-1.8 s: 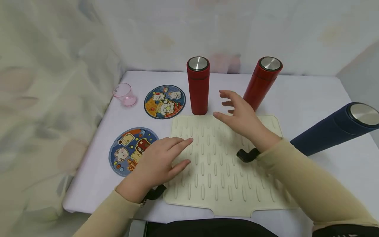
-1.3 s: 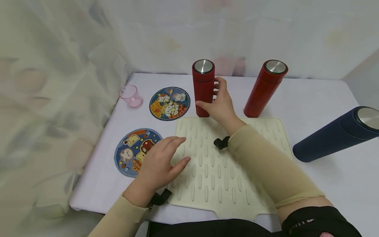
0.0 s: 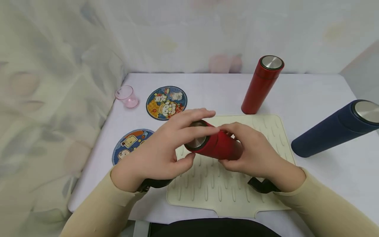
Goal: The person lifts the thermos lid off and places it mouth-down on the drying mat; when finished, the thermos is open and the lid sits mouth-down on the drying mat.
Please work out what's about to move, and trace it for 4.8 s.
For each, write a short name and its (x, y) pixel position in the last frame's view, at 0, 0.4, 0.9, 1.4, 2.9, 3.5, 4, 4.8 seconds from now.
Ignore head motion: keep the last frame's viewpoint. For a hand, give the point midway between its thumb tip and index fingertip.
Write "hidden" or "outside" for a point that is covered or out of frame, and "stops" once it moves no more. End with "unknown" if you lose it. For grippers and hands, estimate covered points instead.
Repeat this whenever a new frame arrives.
matte red thermos body: (224, 147) (227, 152) (227, 151) (227, 153) (226, 151) (224, 150) (230, 141) (233, 134)
red steel-topped lid: (198, 136) (198, 148) (200, 147) (198, 146) (197, 148) (191, 145) (180, 137) (191, 143)
left hand: (199, 142) (197, 154) (202, 155) (199, 142) (193, 156) (189, 141) (180, 134) (192, 144)
right hand: (216, 145) (217, 152) (219, 151) (218, 152) (220, 153) (218, 152) (228, 144) (229, 134)

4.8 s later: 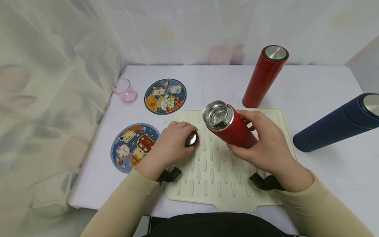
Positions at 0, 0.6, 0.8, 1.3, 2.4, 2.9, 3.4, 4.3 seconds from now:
matte red thermos body: (233, 130) (227, 120) (224, 118) (223, 94) (205, 85) (203, 85) stops
left hand: (191, 139) (192, 139) (192, 139) (190, 142) (184, 155) (183, 156) (185, 155) (187, 157)
right hand: (230, 129) (225, 117) (223, 114) (223, 89) (205, 79) (202, 79) (199, 80) (206, 87)

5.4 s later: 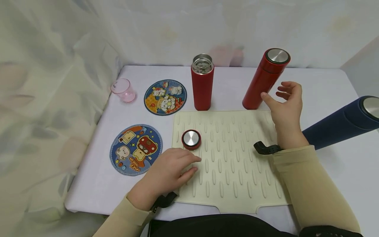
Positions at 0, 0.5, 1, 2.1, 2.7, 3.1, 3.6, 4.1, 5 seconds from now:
glossy red thermos body: (261, 88) (261, 87) (261, 87) (247, 107) (229, 135) (224, 140) (223, 144) (222, 147) (223, 149)
red steel-topped lid: (276, 60) (276, 59) (276, 60) (262, 80) (207, 131) (197, 146) (197, 151) (195, 155) (197, 157)
left hand: (195, 166) (197, 169) (198, 169) (192, 161) (191, 150) (189, 147) (192, 155) (192, 156) (196, 158)
right hand: (270, 86) (261, 84) (261, 82) (246, 107) (224, 136) (220, 141) (220, 143) (220, 147) (219, 148)

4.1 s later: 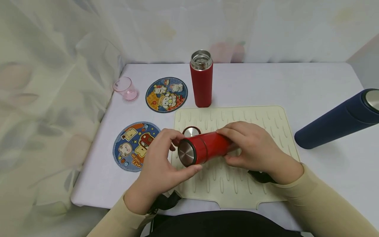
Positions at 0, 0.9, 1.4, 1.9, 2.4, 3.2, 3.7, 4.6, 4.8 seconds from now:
red steel-topped lid: (192, 151) (192, 152) (193, 147) (189, 148) (191, 146) (191, 145) stops
left hand: (190, 152) (193, 154) (190, 152) (194, 146) (189, 155) (188, 155) (189, 152) (188, 144) (188, 142)

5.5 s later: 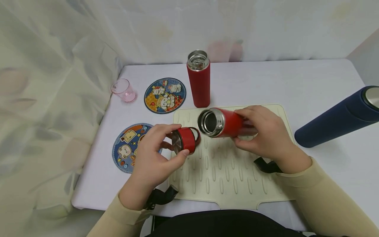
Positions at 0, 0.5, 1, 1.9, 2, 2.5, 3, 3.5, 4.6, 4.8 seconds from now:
glossy red thermos body: (227, 124) (252, 93) (257, 77) (252, 78) stops
red steel-topped lid: (184, 141) (196, 144) (218, 150) (227, 149) (226, 149) (229, 149) (229, 149) (223, 148) stops
left hand: (182, 140) (197, 146) (216, 153) (226, 152) (226, 152) (228, 151) (228, 150) (223, 152) (210, 160) (205, 160)
right hand: (233, 124) (252, 93) (254, 76) (249, 78) (250, 79) (251, 79) (260, 84) (273, 102) (355, 124) (344, 123)

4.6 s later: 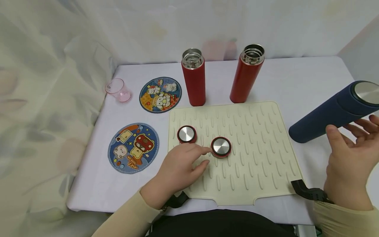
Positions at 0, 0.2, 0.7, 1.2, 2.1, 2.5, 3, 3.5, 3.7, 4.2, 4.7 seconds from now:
navy blue thermos body: (320, 121) (319, 121) (320, 121) (297, 129) (250, 146) (241, 151) (237, 153) stops
navy steel-topped lid: (362, 97) (361, 97) (360, 99) (312, 115) (222, 145) (210, 154) (208, 157) (206, 160) (205, 161) (206, 160) (206, 158)
left hand: (206, 157) (201, 158) (198, 158) (198, 158) (195, 153) (202, 161) (204, 166) (204, 167) (204, 165) (206, 169) (209, 162)
right hand: (346, 118) (335, 118) (330, 114) unknown

